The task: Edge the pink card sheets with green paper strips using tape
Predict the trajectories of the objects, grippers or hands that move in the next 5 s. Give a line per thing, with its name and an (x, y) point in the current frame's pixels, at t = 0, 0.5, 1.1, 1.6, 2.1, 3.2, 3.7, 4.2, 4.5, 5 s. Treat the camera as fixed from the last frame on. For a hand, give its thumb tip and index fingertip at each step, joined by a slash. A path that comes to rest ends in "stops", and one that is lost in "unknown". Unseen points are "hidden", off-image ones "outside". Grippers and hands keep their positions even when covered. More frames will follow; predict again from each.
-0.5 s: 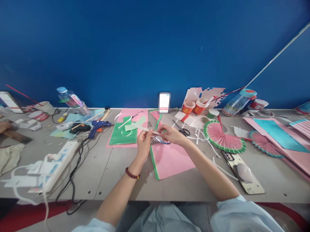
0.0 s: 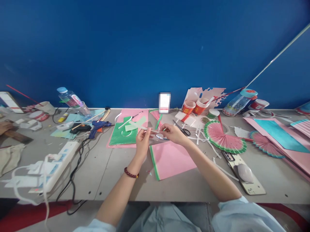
light green paper strip: (149, 130) (163, 157) (160, 159) (179, 158) (176, 155) (178, 150) (160, 132) (167, 125) (166, 126) (171, 129)
roll of tape: (162, 137) (166, 130) (169, 143) (167, 142) (165, 138) (161, 139) stops
black-handled scissors: (184, 131) (184, 131) (184, 131) (184, 131) (184, 131) (183, 128) (194, 140) (182, 148) stops
left hand: (150, 129)/(153, 131) (167, 145)/(172, 135) (165, 139)/(168, 139) (166, 141)/(170, 136) (165, 139)/(167, 136) (164, 141)/(163, 137) (162, 136)/(162, 138) (164, 137)/(163, 135) (165, 137)/(164, 135) (167, 140)/(165, 137)
right hand: (161, 133)/(161, 133) (173, 131)/(171, 131) (170, 140)/(168, 140) (171, 139)/(169, 135) (177, 134)/(176, 131) (184, 133)/(182, 135) (190, 145)/(191, 146) (183, 153)/(187, 154) stops

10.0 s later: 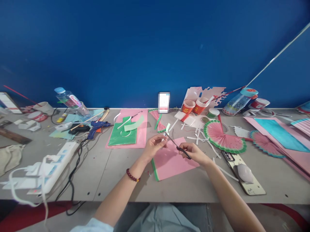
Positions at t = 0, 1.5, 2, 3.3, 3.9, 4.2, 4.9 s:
light green paper strip: (168, 128) (164, 127) (167, 128) (177, 134) (183, 128) (176, 138) (173, 140)
roll of tape: (162, 139) (158, 133) (161, 135) (165, 136) (155, 130) (150, 130) (145, 130)
black-handled scissors: (178, 148) (180, 153) (190, 135) hidden hidden hidden (189, 137)
left hand: (166, 142)/(166, 139) (163, 138)/(162, 139) (165, 140)/(165, 141) (170, 146)/(173, 146) (157, 138)/(161, 139) (151, 137)/(156, 137) (172, 147)/(172, 148)
right hand: (179, 153)/(181, 155) (184, 158)/(182, 158) (189, 138)/(192, 142) (181, 127)/(183, 129) (187, 131)/(185, 132) (179, 137)/(178, 136) (177, 141)/(175, 140)

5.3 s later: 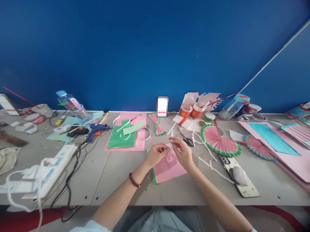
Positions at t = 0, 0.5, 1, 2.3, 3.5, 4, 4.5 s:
light green paper strip: (170, 144) (170, 140) (165, 143) (161, 139) stops
right hand: (174, 145)/(172, 144) (173, 146)/(171, 144) (171, 148)/(168, 147) (172, 147)/(168, 146) (173, 146)/(171, 146) (172, 149)/(168, 149) (172, 147)/(170, 147)

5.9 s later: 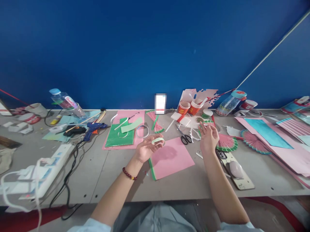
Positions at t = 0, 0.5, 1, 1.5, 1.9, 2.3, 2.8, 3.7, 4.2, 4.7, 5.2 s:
light green paper strip: (158, 140) (158, 141) (163, 143) (165, 145) (180, 141) (197, 156) (195, 161) (186, 160) (176, 147) (172, 146) (171, 147)
pink card sheet with green edge: (170, 159) (170, 159) (170, 159) (170, 159) (170, 159) (170, 160) (170, 176) (169, 174) (177, 171) stops
white tape backing strip: (203, 125) (196, 132) hidden hidden hidden hidden hidden hidden hidden hidden hidden
left hand: (151, 140)/(153, 143) (152, 142)/(153, 145) (161, 145)/(161, 147) (163, 146)/(163, 148) (165, 148)/(168, 149) (170, 161)/(172, 153) (164, 173)/(167, 164) (164, 169)/(166, 161) (168, 170)/(170, 163) (163, 163)/(164, 159) (163, 163)/(163, 159)
right hand: (207, 126)/(207, 127) (193, 130)/(192, 124) (170, 145)/(169, 144) (169, 146)/(167, 147) (190, 135)/(191, 135) (192, 138)/(192, 140) (183, 146)/(183, 146) (175, 151)/(173, 149) (165, 147)/(163, 143) (163, 147)/(159, 141) (162, 146)/(159, 142)

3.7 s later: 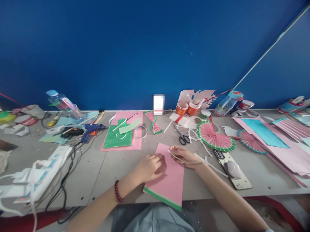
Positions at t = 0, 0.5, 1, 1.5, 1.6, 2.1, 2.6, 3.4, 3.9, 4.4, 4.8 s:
light green paper strip: (184, 161) (174, 148) (170, 147) stops
pink card sheet with green edge: (167, 175) (175, 172) stops
left hand: (162, 170)/(164, 162) (167, 171)/(169, 164) (162, 164)/(162, 160) stops
right hand: (173, 152)/(171, 150) (163, 148)/(162, 144) (161, 148)/(157, 142) (161, 147)/(158, 143) (161, 147)/(158, 143) (161, 147)/(157, 144) (161, 148)/(157, 144) (161, 147)/(157, 144) (160, 148)/(157, 144) stops

